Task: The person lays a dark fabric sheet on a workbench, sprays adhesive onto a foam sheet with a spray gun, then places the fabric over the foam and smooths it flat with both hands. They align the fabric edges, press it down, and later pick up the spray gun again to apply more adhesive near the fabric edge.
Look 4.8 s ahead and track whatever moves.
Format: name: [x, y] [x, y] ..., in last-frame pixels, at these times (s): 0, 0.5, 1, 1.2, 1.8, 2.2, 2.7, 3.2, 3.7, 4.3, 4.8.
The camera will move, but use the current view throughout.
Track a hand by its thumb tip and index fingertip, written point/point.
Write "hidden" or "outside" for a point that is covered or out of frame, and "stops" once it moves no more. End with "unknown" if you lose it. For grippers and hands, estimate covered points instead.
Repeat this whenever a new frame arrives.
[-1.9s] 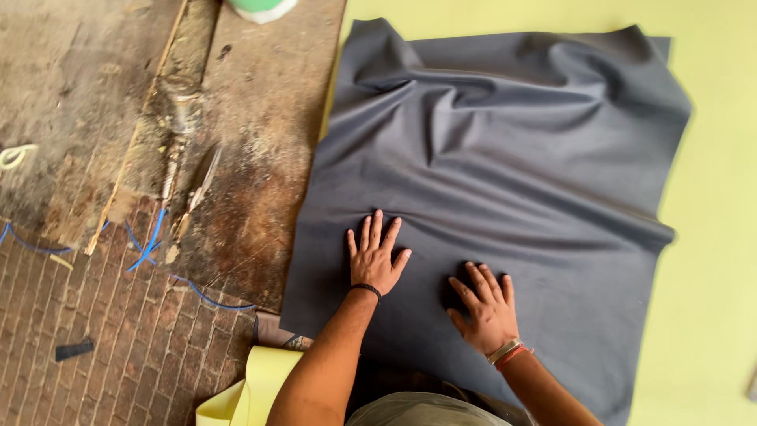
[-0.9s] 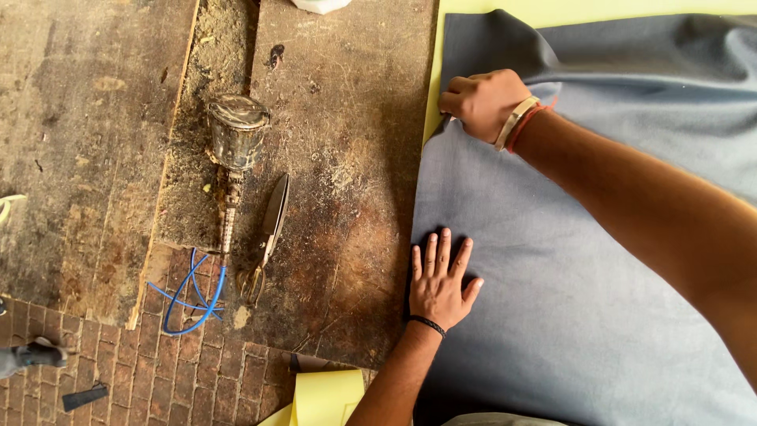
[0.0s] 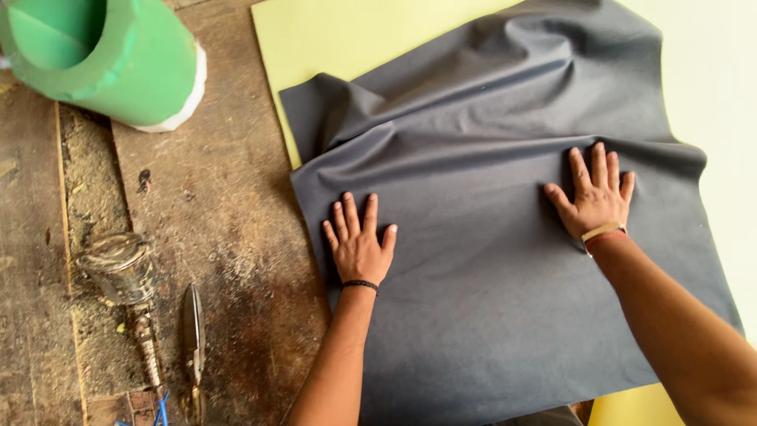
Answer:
dark grey fabric sheet: [497, 219] [496, 178] [437, 161] [428, 164] [409, 133] [405, 132] [457, 126] [460, 133] [454, 128] [445, 125] [456, 139]
left hand: [393, 225]/[370, 193] [367, 188]/[338, 158] [365, 183]/[339, 153] [369, 184]/[344, 154] [377, 180]/[344, 152] [375, 177]/[339, 147] [342, 64]/[306, 37] [333, 61]/[297, 35] [330, 63]/[296, 37] [409, 118]/[405, 76] [447, 117]/[425, 70]
right hand: [544, 188]/[572, 149] [530, 163]/[536, 142] [309, 102]/[304, 67] [318, 99]/[321, 83] [290, 29]/[297, 8] [292, 46]/[301, 26] [449, 23]/[443, 8] [460, 46]/[457, 32] outside outside outside

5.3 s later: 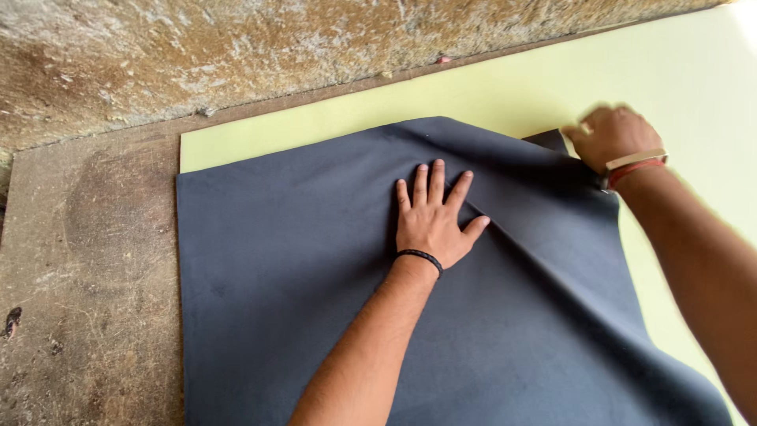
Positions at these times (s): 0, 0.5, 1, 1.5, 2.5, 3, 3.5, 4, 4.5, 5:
dark grey fabric sheet: [426, 290] [424, 281] [403, 279] [397, 290] [387, 329] [467, 292] [388, 279] [355, 306] [340, 284] [340, 284]
long flat metal blade: hidden hidden hidden hidden outside outside outside outside outside [678, 62]
left hand: [485, 220]/[466, 170] [472, 216]/[442, 160] [433, 174]/[410, 135] [426, 176]/[404, 137] outside outside outside [512, 378]/[464, 334] [545, 227]/[518, 184] [556, 147]/[533, 103]
right hand: [557, 126]/[575, 122] [555, 81]/[574, 72] [538, 100]/[564, 74] [489, 155]/[533, 113] outside outside outside outside [642, 279]/[645, 267] [585, 172]/[588, 144]

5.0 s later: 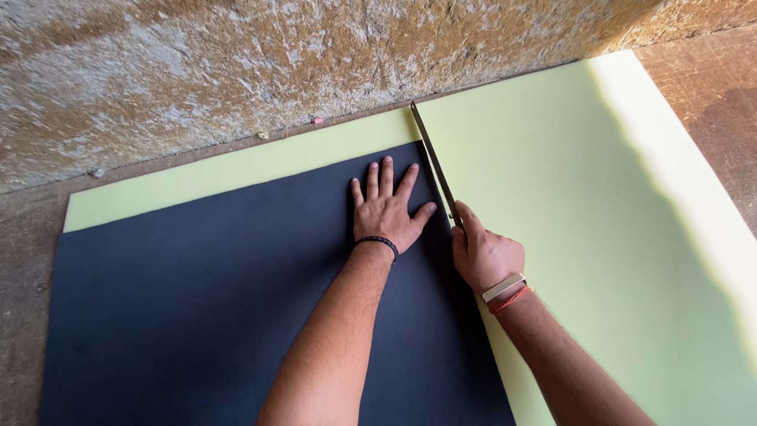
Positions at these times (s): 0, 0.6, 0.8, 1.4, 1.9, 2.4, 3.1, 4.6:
dark grey fabric sheet: [260, 319] [260, 319] [260, 319] [260, 319] [260, 319] [260, 319] [260, 319] [251, 332]
yellow foam sheet: [544, 237] [544, 237] [544, 237] [544, 237] [544, 237] [544, 237] [544, 237] [248, 158]
long flat metal blade: [435, 163] [422, 156] [435, 215] [482, 347] outside outside hidden outside
left hand: [434, 205]/[413, 163] [432, 194]/[414, 153] [432, 194]/[415, 154] [438, 299]/[419, 248] outside/[474, 424] outside outside outside
right hand: [458, 230]/[461, 203] [451, 220]/[450, 192] [470, 285]/[469, 255] [497, 350]/[494, 317] outside outside outside outside

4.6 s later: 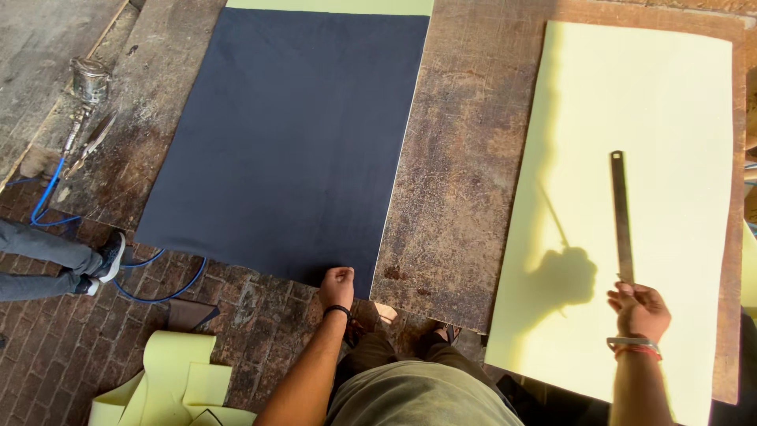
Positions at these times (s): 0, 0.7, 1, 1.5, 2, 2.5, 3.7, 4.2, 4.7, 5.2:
dark grey fabric sheet: [296, 136] [312, 130] [305, 129] [303, 147] [344, 97] [341, 167] [302, 157] stops
yellow foam sheet: [331, 6] outside outside [357, 25] outside [556, 155] [469, 192] stops
long flat metal blade: [622, 219] [447, 172] [428, 135] [416, 66] [490, 6] [427, 254] [363, 247] [368, 237] [373, 237] [392, 212]
left hand: [351, 269]/[346, 271] [312, 245]/[320, 259] [279, 246]/[286, 253] [193, 227]/[192, 251] [47, 97]/[60, 79] [135, 148]/[141, 160] unknown
right hand: [624, 287]/[625, 286] [422, 225]/[417, 226] [394, 178]/[387, 186] [369, 97]/[374, 99] outside [350, 248]/[347, 263] [332, 279]/[331, 287] [349, 279]/[354, 288] [357, 277]/[361, 284] [391, 267]/[384, 264]

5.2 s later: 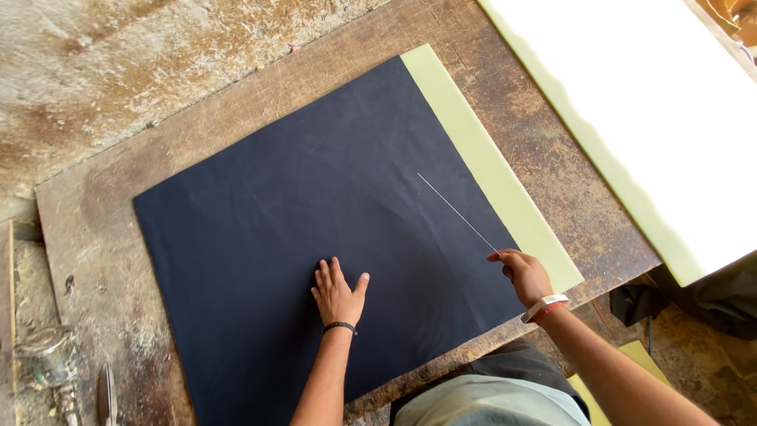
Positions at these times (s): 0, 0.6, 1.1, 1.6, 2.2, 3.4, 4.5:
long flat metal blade: [458, 213] [471, 133] [415, 61] [425, 94] [457, 148] [589, 361] outside
left hand: [367, 274]/[334, 256] [401, 174]/[369, 153] [406, 96]/[393, 72] [403, 96]/[390, 69] [473, 249]/[449, 206] [475, 331]/[464, 276] [477, 325]/[463, 289]
right hand: [504, 257]/[490, 261] [490, 204]/[491, 192] [442, 133]/[439, 118] [452, 158]/[446, 142] [483, 216]/[477, 198] [618, 421]/[617, 403] [716, 337]/[719, 341]

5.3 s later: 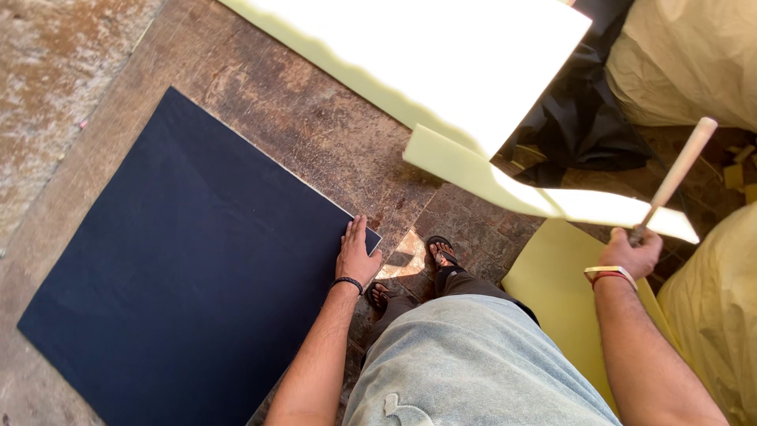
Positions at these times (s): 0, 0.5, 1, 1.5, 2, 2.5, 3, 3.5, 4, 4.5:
dark grey fabric sheet: [195, 272] [191, 273] [180, 244] [178, 248] [178, 248] [167, 255] [184, 258] [215, 212] [207, 195] [185, 201]
long flat metal blade: [674, 178] [363, 179] [305, 178] [272, 195] [272, 195] [272, 195] [272, 195] [272, 195] [272, 195] hidden
left hand: [377, 250]/[361, 215] [374, 262]/[358, 239] [335, 293]/[305, 283] [286, 307]/[260, 313] [246, 366]/[217, 384] [219, 411]/outside [213, 394]/[188, 401] [325, 234]/[310, 211] [304, 247]/[296, 240] [197, 382]/[199, 355]
right hand: [618, 229]/[630, 228] [415, 203]/[415, 186] [367, 190]/[363, 173] [332, 217]/[312, 195] [306, 280]/[281, 270] [311, 275]/[288, 268] [305, 276]/[291, 267] [302, 180]/[299, 184] [305, 175]/[299, 163] [214, 292]/[216, 295]

